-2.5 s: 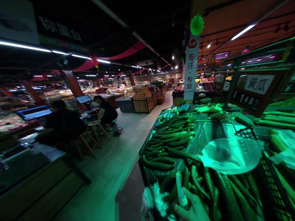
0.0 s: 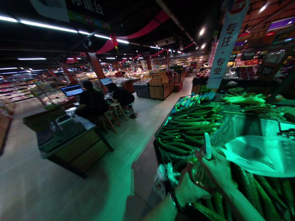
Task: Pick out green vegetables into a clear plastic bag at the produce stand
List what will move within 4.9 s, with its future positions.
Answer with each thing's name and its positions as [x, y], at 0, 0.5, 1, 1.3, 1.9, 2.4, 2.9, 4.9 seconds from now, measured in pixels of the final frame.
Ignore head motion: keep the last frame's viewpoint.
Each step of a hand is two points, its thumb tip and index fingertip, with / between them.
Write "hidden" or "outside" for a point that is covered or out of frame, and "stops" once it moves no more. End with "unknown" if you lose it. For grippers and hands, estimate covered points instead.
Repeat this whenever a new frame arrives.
clear spray bottle with white nozzle: [203, 171] [206, 199] outside outside outside outside outside hidden
left hand: [171, 145]/[172, 143] outside/[213, 198] outside/[213, 218] outside outside outside outside unknown
right hand: [196, 152]/[203, 158] [198, 175]/[205, 182] [195, 194]/[200, 198] [211, 196]/[218, 206] [260, 217]/outside outside outside unknown

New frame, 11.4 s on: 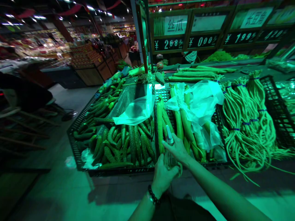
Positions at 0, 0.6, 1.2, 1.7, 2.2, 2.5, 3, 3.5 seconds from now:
clear spray bottle with white nozzle: [171, 157] [191, 185] [223, 183] [252, 204] [268, 192] [246, 190] [218, 178] [227, 148]
right hand: [163, 142]/[168, 142] [185, 165]/[189, 169] [216, 164]/[219, 169] [245, 181]/[244, 183] [261, 170]/[257, 170] [234, 169]/[231, 168] [209, 159]/[211, 159] [224, 128]/[224, 132]

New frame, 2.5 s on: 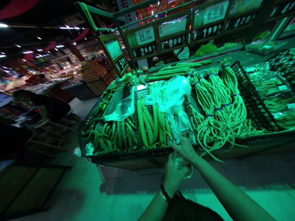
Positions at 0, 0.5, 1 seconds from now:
clear spray bottle with white nozzle: [180, 157] [159, 149] [163, 126]
left hand: [187, 167]/[180, 155] [167, 155]/[160, 147] [162, 129]/[159, 124]
right hand: [170, 142]/[173, 142] [151, 135]/[155, 136] [156, 112]/[162, 115]

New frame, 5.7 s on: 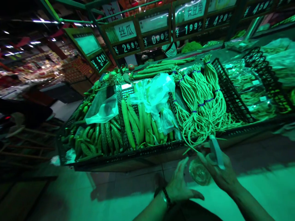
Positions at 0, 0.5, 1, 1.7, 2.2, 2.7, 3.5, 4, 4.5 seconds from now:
clear spray bottle with white nozzle: [205, 167] [189, 168] [214, 171] [204, 114] [189, 81] [203, 87] [261, 119] [271, 131] [243, 106]
left hand: [204, 202]/[187, 159] [202, 181]/[187, 165] unknown
right hand: [199, 155]/[202, 147] [179, 149]/[183, 150] [206, 149]/[209, 153] [195, 99]/[196, 102] [182, 70]/[184, 72] unknown

